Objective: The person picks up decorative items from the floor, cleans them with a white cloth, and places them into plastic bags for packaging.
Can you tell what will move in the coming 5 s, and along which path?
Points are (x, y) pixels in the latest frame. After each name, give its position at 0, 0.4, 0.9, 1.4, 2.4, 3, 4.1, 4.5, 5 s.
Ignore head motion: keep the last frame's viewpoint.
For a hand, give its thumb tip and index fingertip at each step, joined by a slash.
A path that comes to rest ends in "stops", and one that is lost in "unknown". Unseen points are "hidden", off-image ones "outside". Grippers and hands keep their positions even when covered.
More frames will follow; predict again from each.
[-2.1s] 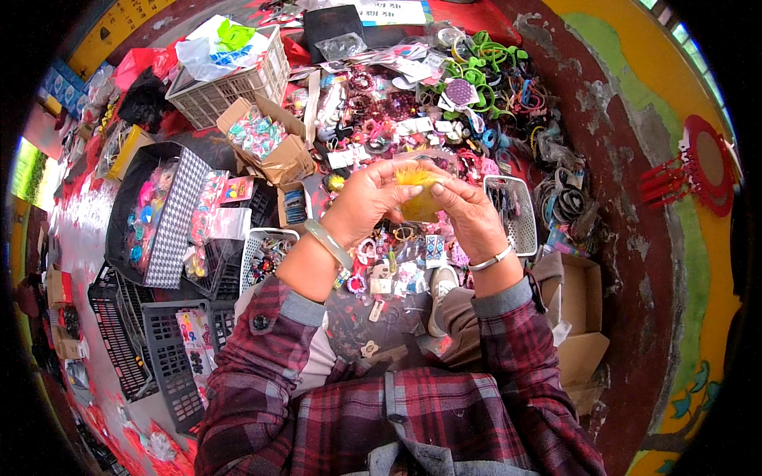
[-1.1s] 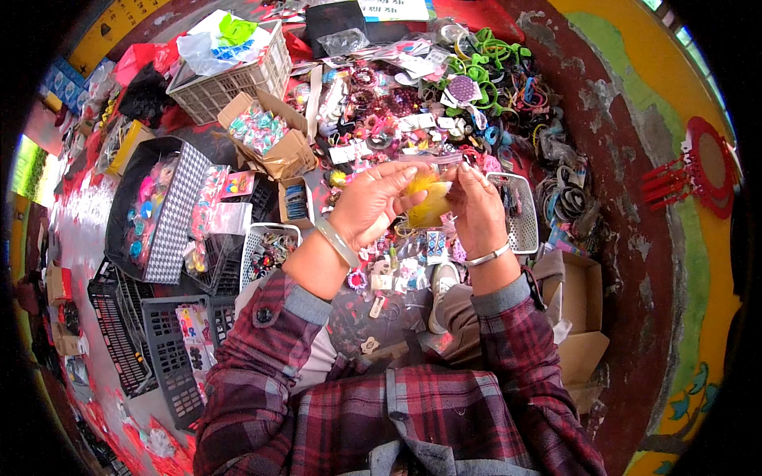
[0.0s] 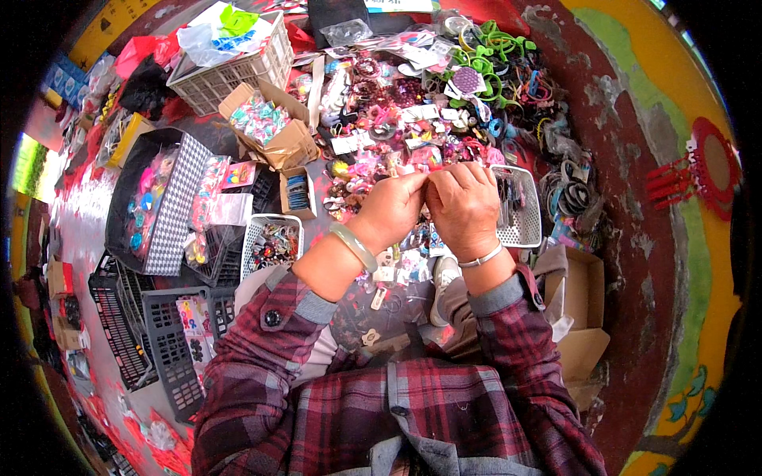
yellow fluffy star in clear bag: (425, 196) (428, 189) (378, 168) (387, 171) (425, 205) (425, 205) (418, 210) (419, 205) (412, 195)
left hand: (424, 187)/(433, 183) (417, 175)/(432, 175) (359, 142)/(370, 136) (367, 142)/(380, 140) (406, 165)/(418, 160) (395, 162)/(410, 161) (421, 183)/(425, 178) (415, 172)/(416, 177) (394, 151)/(396, 157)
right hand: (437, 184)/(440, 182) (487, 155)/(485, 154) (474, 194)/(465, 194) (456, 190)/(456, 153) (449, 174)/(442, 165) (461, 173)/(456, 171) (430, 191)/(438, 186) (448, 186)/(452, 183) (476, 165)/(468, 167)

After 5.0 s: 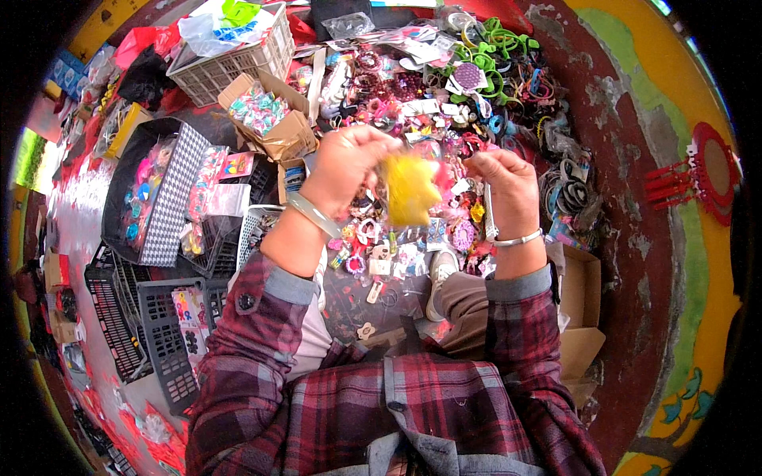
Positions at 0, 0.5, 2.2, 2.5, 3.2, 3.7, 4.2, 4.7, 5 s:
yellow fluffy star in clear bag: (411, 187) (365, 142) (130, 249) (120, 236) (137, 240) stops
left hand: (393, 142)/(395, 148) (328, 111)/(331, 114) (134, 261)/(135, 257) (130, 243)/(135, 252) (130, 244)/(132, 247) (207, 221)/(212, 224) (255, 261)/(257, 263) (214, 237)/(217, 239) (215, 235)/(212, 237)
right hand: (476, 159)/(468, 160) (450, 186)/(445, 186) (368, 278)/(363, 270) (366, 280)/(363, 272) (369, 281)/(368, 275) (371, 296)/(374, 293) (394, 304)/(403, 302) (394, 296)/(400, 294) (388, 297)/(391, 293)

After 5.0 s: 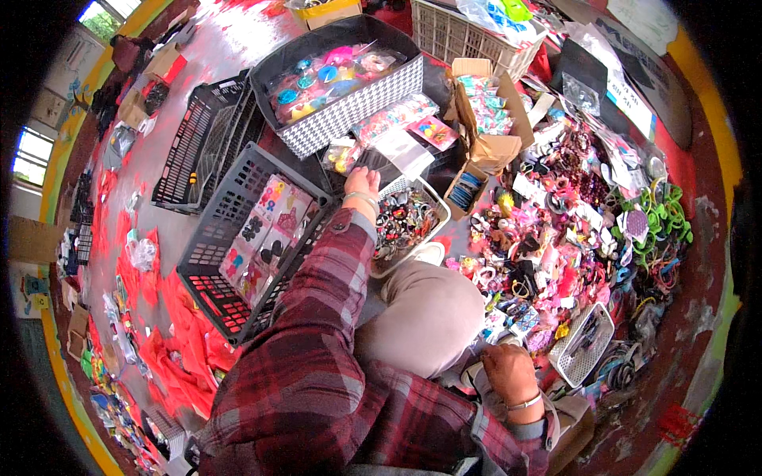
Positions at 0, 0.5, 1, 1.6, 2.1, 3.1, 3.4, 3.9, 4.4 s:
clear plastic bag: hidden (378, 153) (375, 162) (363, 165) (412, 176) (588, 309) (599, 308) (581, 279) (585, 253)
left hand: (363, 168)/(357, 165) (373, 154)/(368, 155) (378, 160)/(373, 158) (358, 156)/(359, 156) (415, 187)/(409, 184) (599, 294)/(583, 303) (603, 286)/(593, 292) (599, 240)/(595, 244) (591, 210)/(588, 211)
right hand: (487, 358)/(489, 357) (484, 355)/(486, 353) (484, 354)/(488, 354) (483, 357)/(484, 357) (494, 357)/(495, 357) (582, 335)/(576, 331) (602, 327)/(595, 320) (575, 327)/(572, 325) (512, 318)/(510, 318)

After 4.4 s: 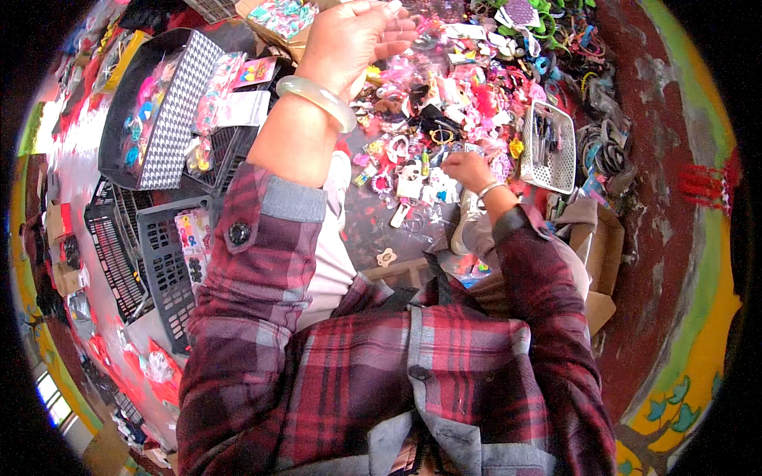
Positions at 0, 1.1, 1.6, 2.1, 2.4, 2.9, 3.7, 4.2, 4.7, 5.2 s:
clear plastic bag: (426, 48) (413, 38) (401, 19) (432, 21) (447, 16) (482, 18) (498, 51) (505, 53) (504, 61) (487, 50)
panda hair clip on white card: (439, 186) (416, 179) (454, 92) (530, 67) (527, 71) (525, 80) (521, 80) (521, 80) (519, 88) (546, 87)
left hand: (386, 4)/(392, 9) (376, 20)/(391, 30) (364, 3)/(381, 11) outside/(397, 6) outside/(417, 9) outside/(458, 7) (495, 40)/(500, 43) (494, 48)/(499, 44) (489, 49)/(493, 46) (463, 29)/(470, 33)
right hand: (445, 167)/(445, 168) (417, 171)/(417, 163) (472, 98)/(475, 95) (537, 101)/(551, 96) (534, 110)/(547, 104) (539, 99)/(548, 89) (551, 92)/(544, 84) (547, 91)/(542, 82) (539, 95)/(535, 83) (570, 109)/(569, 108)

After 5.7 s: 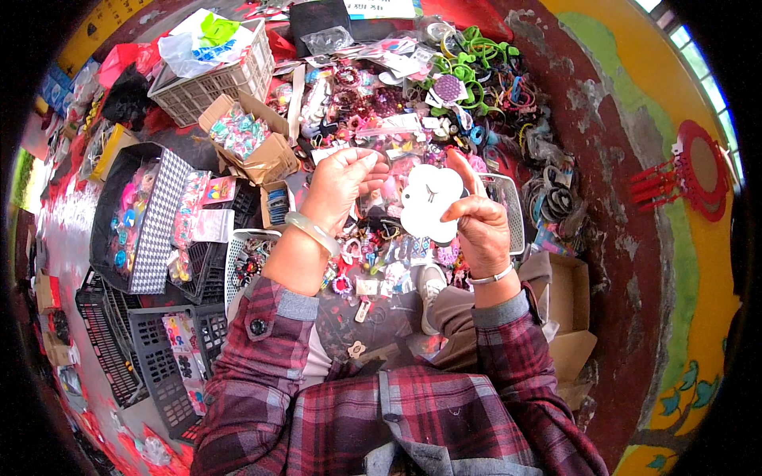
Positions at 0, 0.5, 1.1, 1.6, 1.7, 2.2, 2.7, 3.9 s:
clear plastic bag: (393, 170) (391, 170) (396, 188) (396, 219) (400, 218) (402, 220) (398, 216) (388, 198)
panda hair clip on white card: (432, 202) (421, 201) (466, 230) (442, 264) (444, 263) (440, 263) (431, 262) (454, 227)
left hand: (372, 156)/(381, 157) (368, 158)/(378, 158) (372, 176)/(380, 182) (388, 220)/(389, 221) (392, 220)/(395, 219) (403, 220)/(401, 220) (389, 208)/(389, 211) (371, 193)/(363, 201)
right hand: (449, 219)/(449, 216) (443, 216)/(440, 198) (480, 213)/(461, 204) (413, 224)/(410, 214) (414, 224)/(407, 221) (414, 222)/(411, 221) (411, 217)/(409, 217) (458, 181)/(436, 202)

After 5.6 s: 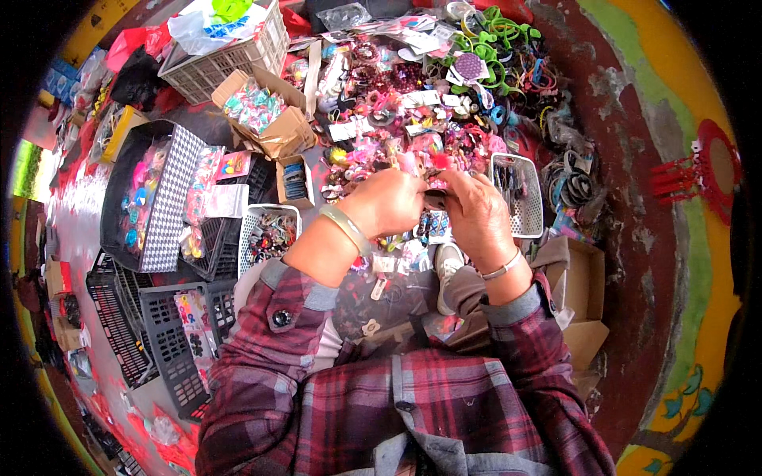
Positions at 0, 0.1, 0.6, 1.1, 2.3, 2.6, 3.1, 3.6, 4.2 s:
clear plastic bag: (431, 193) (435, 191) (432, 173) (433, 145) (416, 119) (425, 132) (422, 127) (429, 134) (428, 136)
panda hair clip on white card: (437, 194) (439, 193) (448, 183) (448, 154) (436, 147) (438, 147) (430, 144) (437, 140) (426, 141)
left hand: (416, 197)/(420, 195) (418, 195)/(432, 190) (402, 137)/(397, 127) (392, 129)/(428, 139) (426, 177)/(436, 141) (436, 181)/(443, 142) (444, 194)/(455, 180) (446, 195)/(458, 174) (429, 162)/(435, 163)
right hand: (458, 197)/(448, 177) (456, 197)/(448, 179) (464, 179)/(459, 181) (466, 159)/(459, 151) (453, 170)/(450, 184) (454, 172)/(449, 185) (452, 172)/(443, 178) (465, 167)/(455, 176) (456, 172)/(443, 173)

